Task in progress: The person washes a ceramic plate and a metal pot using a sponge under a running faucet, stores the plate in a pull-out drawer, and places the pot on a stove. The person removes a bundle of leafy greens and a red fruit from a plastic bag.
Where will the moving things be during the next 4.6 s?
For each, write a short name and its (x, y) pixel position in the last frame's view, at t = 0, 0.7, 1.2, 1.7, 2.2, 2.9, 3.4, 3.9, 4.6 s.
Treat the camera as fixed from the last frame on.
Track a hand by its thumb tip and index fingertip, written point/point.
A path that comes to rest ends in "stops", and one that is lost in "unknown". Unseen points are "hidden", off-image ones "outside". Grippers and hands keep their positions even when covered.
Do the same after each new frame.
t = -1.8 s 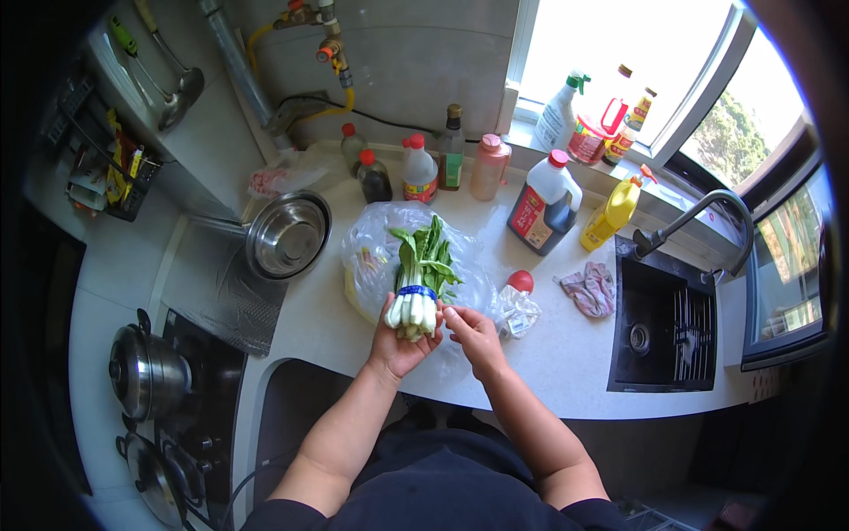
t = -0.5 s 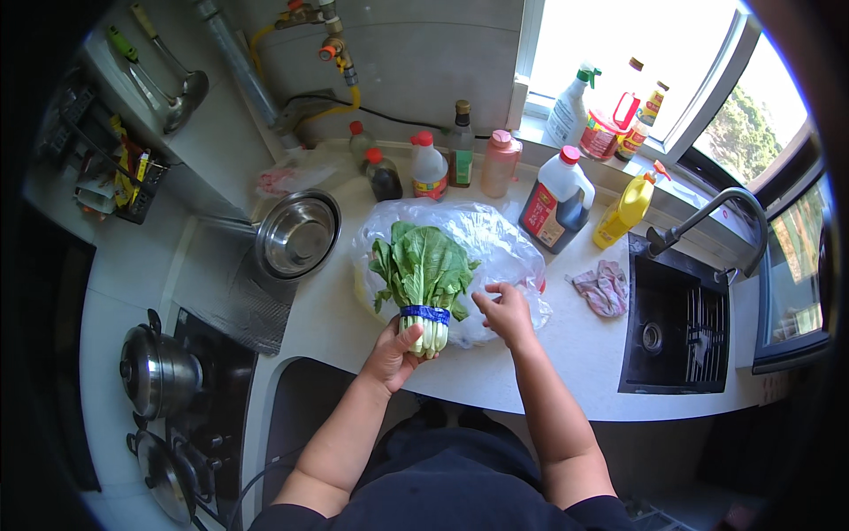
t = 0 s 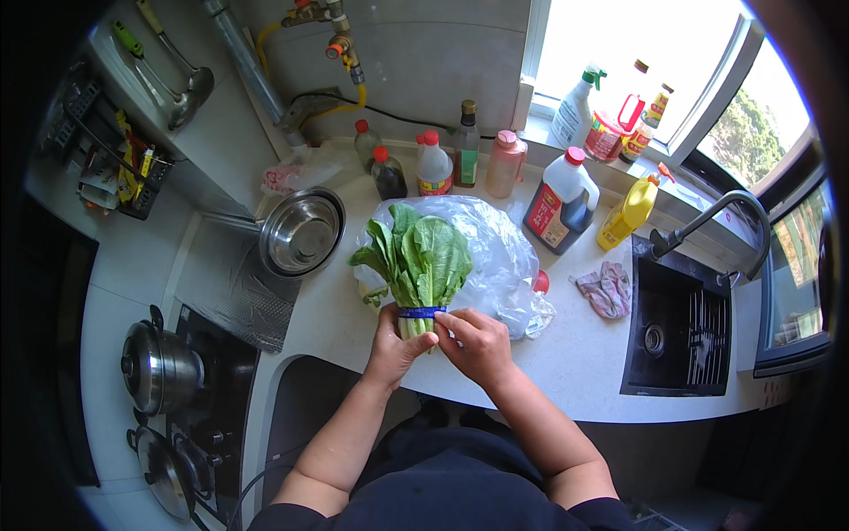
bundle of leafy greens with blue tape: (418, 272) (424, 277) (422, 281) (420, 281) (414, 277) (417, 279) (418, 278) (435, 277) (416, 274)
left hand: (433, 334)/(414, 302) (444, 340)/(408, 307) (442, 326)/(419, 308) (438, 321)/(416, 306) (434, 318)/(412, 303) (430, 320)/(409, 301) (432, 322)/(408, 299) (443, 324)/(416, 298) (432, 317)/(409, 293)
right hand: (442, 326)/(442, 317) (448, 318)/(451, 316) (449, 315)/(447, 317) (447, 311)/(445, 313) (449, 308)/(443, 307) (449, 312)/(445, 318) (446, 319)/(446, 313) (453, 313)/(460, 316) (449, 314)/(449, 313)

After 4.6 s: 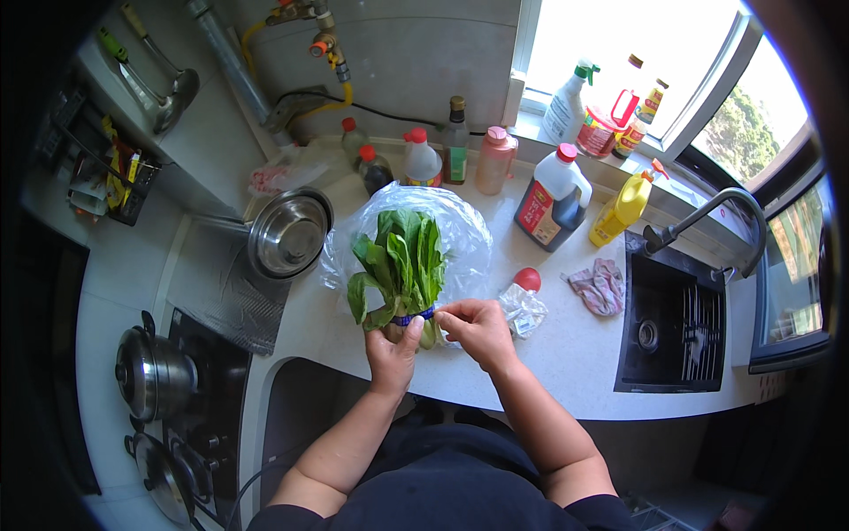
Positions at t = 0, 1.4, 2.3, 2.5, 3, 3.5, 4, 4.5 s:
bundle of leafy greens with blue tape: (403, 276) (407, 281) (420, 289) (421, 287) (425, 297) (422, 294) (426, 298) (432, 299)
left hand: (420, 319)/(396, 296) (403, 318)/(411, 302) (410, 325)/(423, 316) (418, 325)/(421, 307) (398, 322)/(432, 324) (409, 333)/(427, 326) (390, 327)/(430, 323) (401, 330)/(442, 326)
right hand: (438, 316)/(437, 314) (449, 323)/(446, 309) (454, 328)/(458, 323) (451, 328)/(457, 328) (460, 325)/(462, 320) (457, 335)/(455, 329) (455, 341)/(456, 330) (457, 339)/(459, 336)

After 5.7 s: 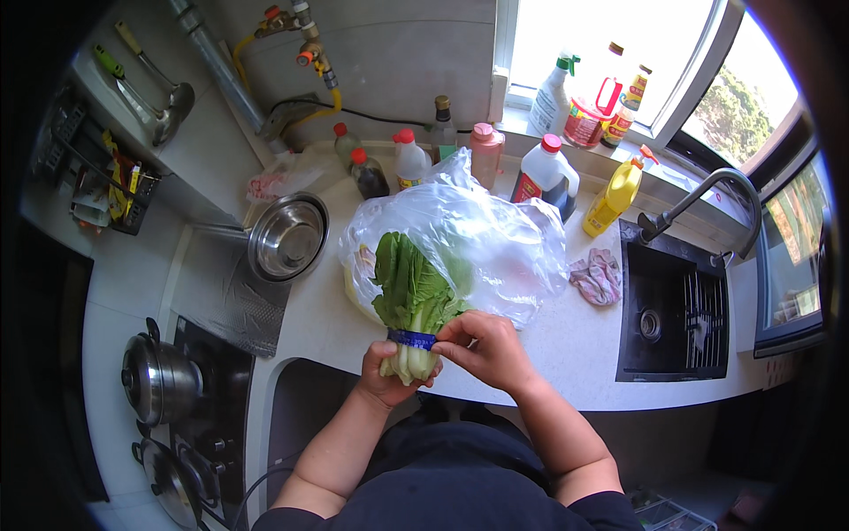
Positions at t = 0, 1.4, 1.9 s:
bundle of leafy greens with blue tape: (414, 305) (431, 300) (432, 303)
left hand: (387, 342)/(436, 337) (413, 351)/(440, 337) (420, 347)/(440, 334)
right hand: (439, 347)/(446, 338) (455, 355)/(461, 351) (451, 351)/(456, 341)

